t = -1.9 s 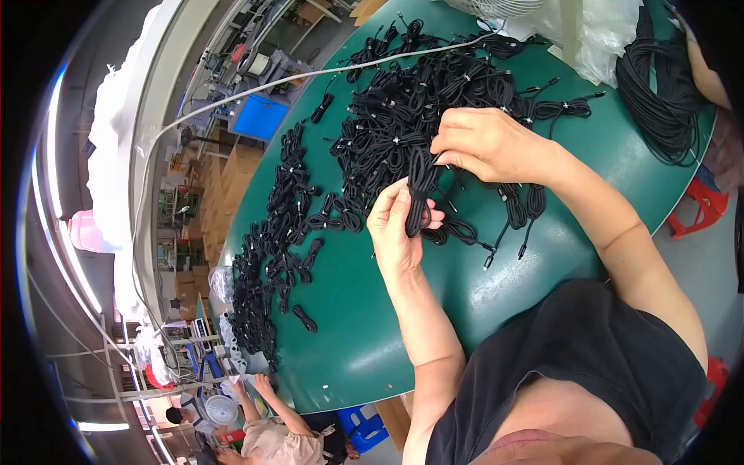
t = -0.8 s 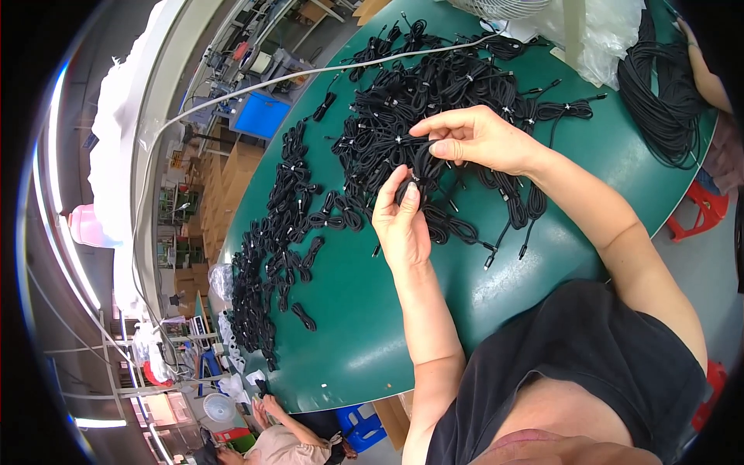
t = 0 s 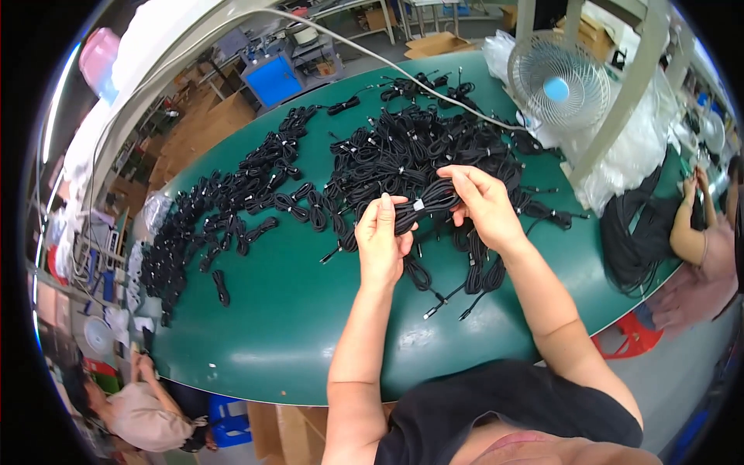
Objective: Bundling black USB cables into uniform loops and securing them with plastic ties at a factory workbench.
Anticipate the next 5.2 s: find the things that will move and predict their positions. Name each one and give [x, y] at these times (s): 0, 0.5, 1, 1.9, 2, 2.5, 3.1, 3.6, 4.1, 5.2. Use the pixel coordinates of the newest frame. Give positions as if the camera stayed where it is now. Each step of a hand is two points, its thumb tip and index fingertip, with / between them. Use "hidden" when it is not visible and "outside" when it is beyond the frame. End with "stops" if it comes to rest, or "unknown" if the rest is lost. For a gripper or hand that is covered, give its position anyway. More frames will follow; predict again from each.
coiled black USB cable: [422, 205] [434, 198] [427, 210] [410, 225] [405, 236] [390, 252] [399, 286] [413, 292] [412, 290] [295, 283]
left hand: [382, 198]/[404, 202] [406, 206]/[411, 192] [401, 197]/[406, 212] [380, 213]/[386, 204] [371, 222]/[371, 211] [346, 247]/[357, 230] [413, 307]/[407, 270] [425, 309]/[405, 288] [416, 300]/[397, 285] [285, 289]/[305, 274]
right hand: [452, 178]/[440, 175] [454, 188]/[456, 184] [443, 195]/[441, 196] [426, 205]/[426, 218] [417, 216]/[414, 234] [412, 253]/[401, 260] [415, 300]/[414, 291] [411, 318]/[420, 313] [405, 318]/[416, 315] [432, 260]/[438, 261]

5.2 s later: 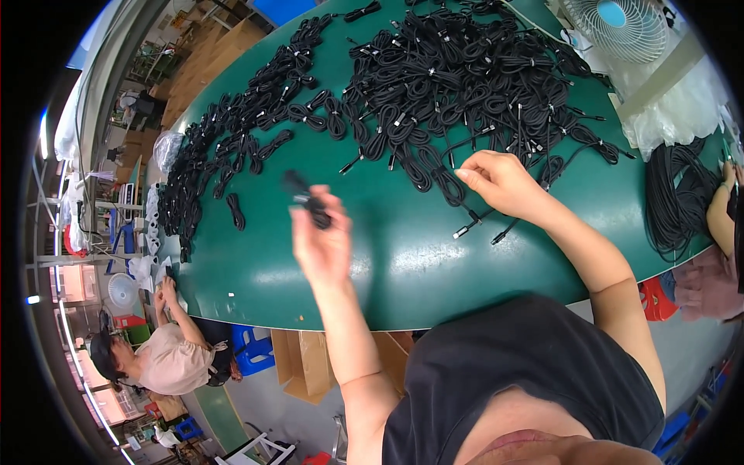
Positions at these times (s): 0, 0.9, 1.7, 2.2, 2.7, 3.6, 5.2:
coiled black USB cable: [308, 201] [225, 193] stops
coiled black USB cable: [442, 178] [406, 165] [423, 178] [424, 176] [441, 190] [438, 180] [412, 175]
left hand: [293, 210]/[316, 191] [398, 170]/[403, 151] [424, 183]/[422, 169] [423, 180]/[423, 166] [437, 186]/[447, 182] [444, 193]/[451, 191] [413, 181]/[418, 164]
right hand: [461, 175]/[468, 176] [439, 193]/[442, 177] [443, 194]/[452, 189] [443, 192]/[453, 187] [459, 185]/[451, 169] [453, 150]/[459, 132] [448, 189]/[454, 182]

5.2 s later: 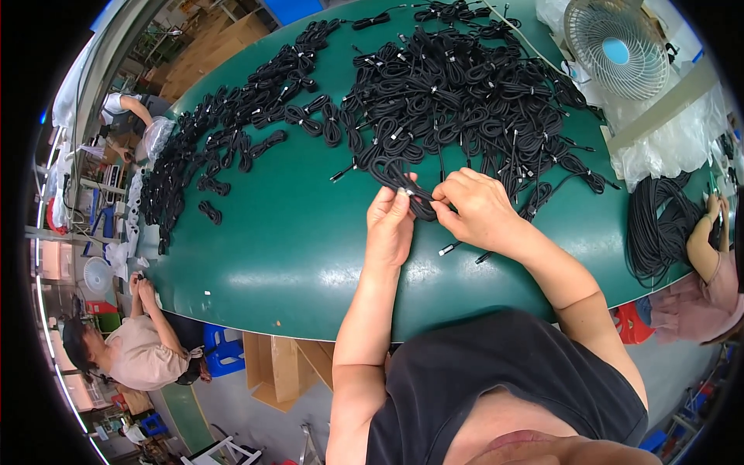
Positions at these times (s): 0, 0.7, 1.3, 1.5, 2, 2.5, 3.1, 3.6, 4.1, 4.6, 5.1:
coiled black USB cable: [406, 189] [444, 210] [438, 208] [450, 212] [453, 207] [455, 211] [457, 216] [449, 217] [445, 216] [459, 203] [449, 207]
left hand: [407, 195]/[413, 179] [424, 197]/[449, 190] [408, 192]/[430, 208] [426, 196]/[454, 223] [454, 213]/[463, 220] [466, 224]/[470, 223] [446, 219]/[445, 208] [424, 198]/[433, 206] [417, 197]/[427, 202] [455, 218]/[449, 195] [448, 208]/[455, 215]
right hand: [441, 206]/[447, 200] [440, 180]/[439, 166] [448, 171]/[449, 177] [454, 169]/[455, 177] [456, 157]/[455, 176] [458, 160]/[455, 179] [455, 169]/[462, 177] [444, 181]/[456, 185] [448, 171]/[454, 181] [456, 162]/[464, 172] [447, 169]/[448, 171]

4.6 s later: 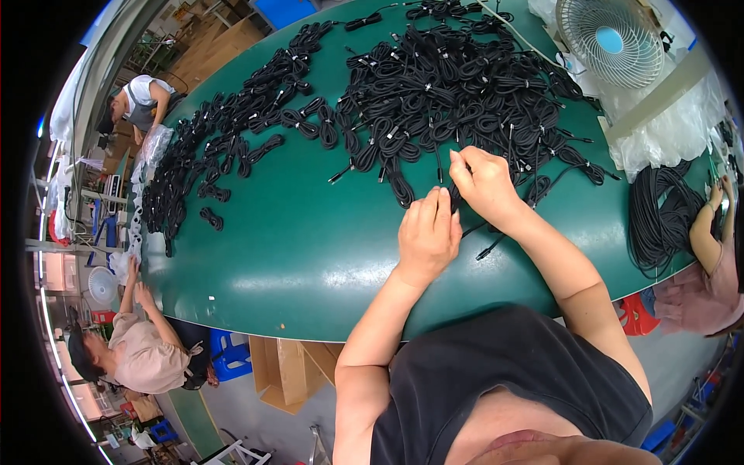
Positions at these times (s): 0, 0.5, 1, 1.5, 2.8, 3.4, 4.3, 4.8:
coiled black USB cable: [455, 200] [445, 205] [237, 185] [237, 185] hidden hidden hidden hidden
coiled black USB cable: [400, 186] [400, 186] [400, 186] [425, 196] [254, 184] stops
coiled black USB cable: hidden hidden hidden hidden [393, 139] [399, 142] [395, 187] [386, 192]
left hand: [453, 215]/[447, 193] [445, 206]/[453, 212] [335, 182]/[347, 170] [396, 184]/[406, 195] [304, 189]/[319, 173] [406, 184]/[411, 182] [399, 194]/[407, 175] [372, 194]/[391, 175]
right hand: [452, 159]/[461, 169] [442, 167]/[444, 169] [399, 200]/[418, 183] [452, 192]/[449, 192] [407, 148]/[404, 138] [408, 138]/[406, 130] [423, 207]/[425, 197] [426, 214]/[427, 199]

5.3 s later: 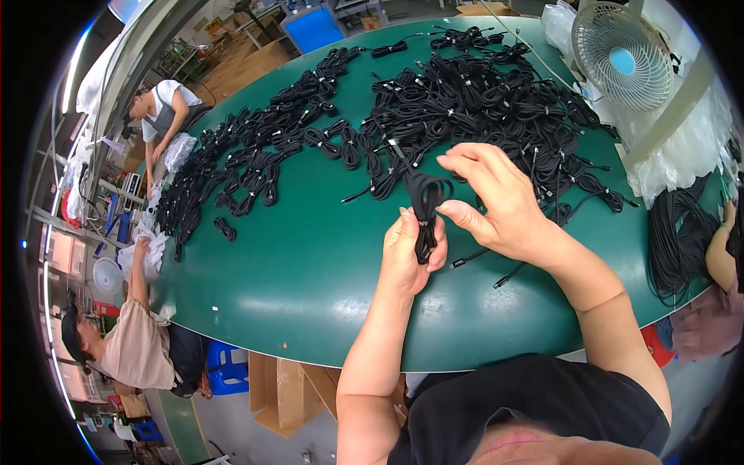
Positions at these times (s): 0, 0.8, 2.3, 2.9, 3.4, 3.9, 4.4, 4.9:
coiled black USB cable: [425, 217] [401, 209] [409, 205] [417, 206] [427, 205] [412, 200] [335, 182] [270, 215]
coiled black USB cable: hidden hidden [411, 176] [411, 176] [411, 176] [411, 176] [411, 176] [395, 177]
left hand: [396, 211]/[435, 204] [390, 213]/[402, 193] [369, 200]/[384, 191] [366, 203]/[391, 192] [402, 214]/[407, 199] [371, 202]/[382, 185] [304, 208]/[323, 195] [386, 199]/[399, 201]
right hand: [444, 204]/[448, 166] [444, 224]/[426, 220] [436, 193]/[426, 178] [433, 196]/[430, 182] [448, 198]/[435, 184] [444, 178]/[432, 179] [433, 186]/[434, 187] [415, 171]/[410, 163]

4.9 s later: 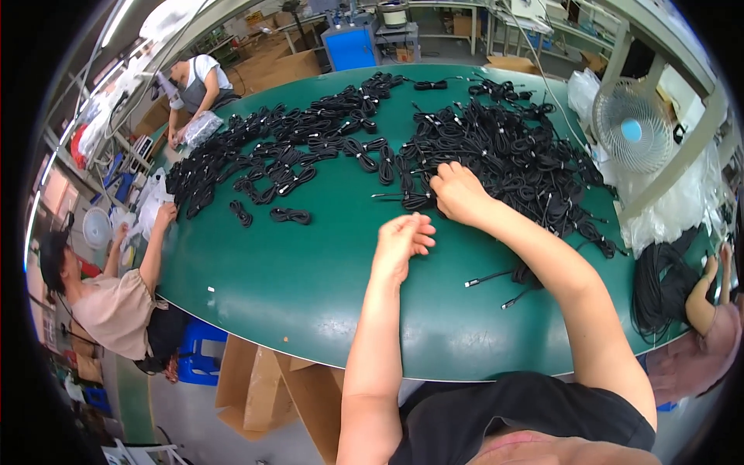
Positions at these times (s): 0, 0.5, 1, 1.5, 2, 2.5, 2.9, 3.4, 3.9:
coiled black USB cable: [425, 199] [438, 226] [439, 207] [441, 216] [442, 219] [457, 221] [459, 234] [446, 235] [448, 233]
left hand: [418, 215]/[426, 220] [427, 212]/[443, 216] [437, 217]/[440, 210] [447, 224]/[449, 215] [441, 220]/[445, 211] [453, 224]/[456, 228] [453, 223]/[463, 234] [441, 224]/[450, 231] [436, 223]/[445, 228]
right hand: [444, 197]/[441, 189] [463, 225]/[458, 203] [463, 225]/[464, 211] [461, 233]/[467, 228] [458, 238]/[464, 227] [470, 211]/[465, 192] [462, 221]/[463, 202] [455, 230]/[458, 234] [455, 230]/[456, 234]

